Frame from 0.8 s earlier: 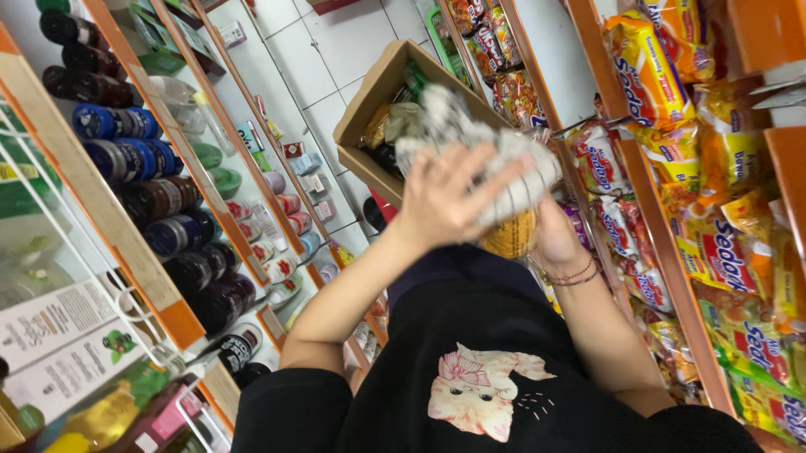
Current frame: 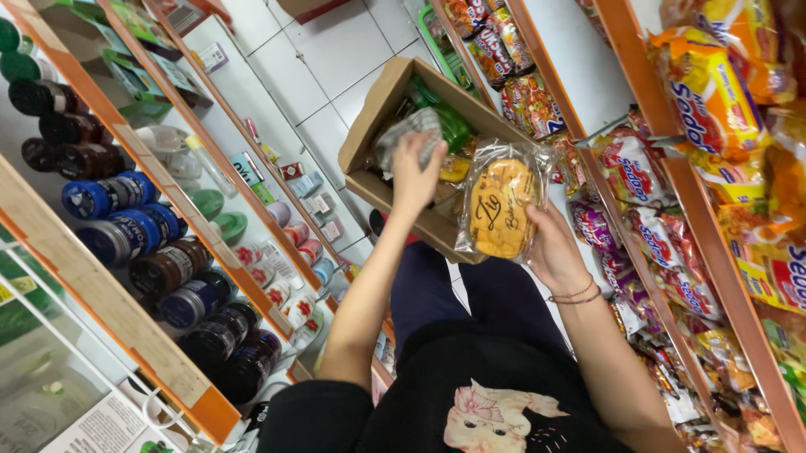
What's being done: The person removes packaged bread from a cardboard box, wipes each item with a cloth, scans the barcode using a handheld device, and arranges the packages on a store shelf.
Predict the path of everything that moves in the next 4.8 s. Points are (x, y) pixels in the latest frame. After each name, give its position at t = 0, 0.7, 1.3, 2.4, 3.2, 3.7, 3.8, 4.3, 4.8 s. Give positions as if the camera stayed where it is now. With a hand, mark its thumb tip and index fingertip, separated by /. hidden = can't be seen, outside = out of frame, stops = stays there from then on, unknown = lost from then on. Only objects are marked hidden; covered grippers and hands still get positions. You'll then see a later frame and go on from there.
oval Zio bread in clear wrapper: (502, 205) (693, 297) outside outside outside outside stops
round brown bun in clear wrapper: hidden hidden (460, 175) (460, 175) (460, 175) (460, 175) (460, 175) (444, 186) (445, 181)
left hand: (444, 143)/(432, 129) (696, 268)/(697, 260) outside outside outside (565, 252)/(570, 237) (502, 237)/(501, 219) (458, 200)/(447, 200) (462, 190)/(462, 181)
right hand: (530, 206)/(514, 184) (722, 270)/(685, 264) outside outside outside (709, 261)/(729, 247) (618, 231)/(628, 217) (481, 179)/(479, 171) (492, 179)/(490, 172)

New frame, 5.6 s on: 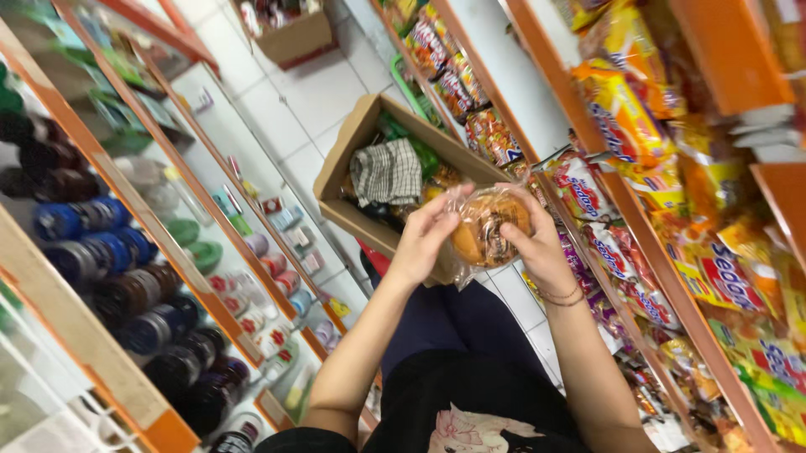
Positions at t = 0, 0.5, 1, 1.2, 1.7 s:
round brown bun in clear wrapper: (489, 226) (634, 292) (717, 334) (738, 349) (723, 329)
left hand: (455, 217)/(468, 191) (605, 273)/(624, 229) (741, 317)/(743, 304) (754, 338)/(772, 328) outside
right hand: (499, 227)/(499, 189) (597, 304)/(649, 239) (651, 343)/(734, 294) (665, 349)/(748, 304) (706, 349)/(773, 312)

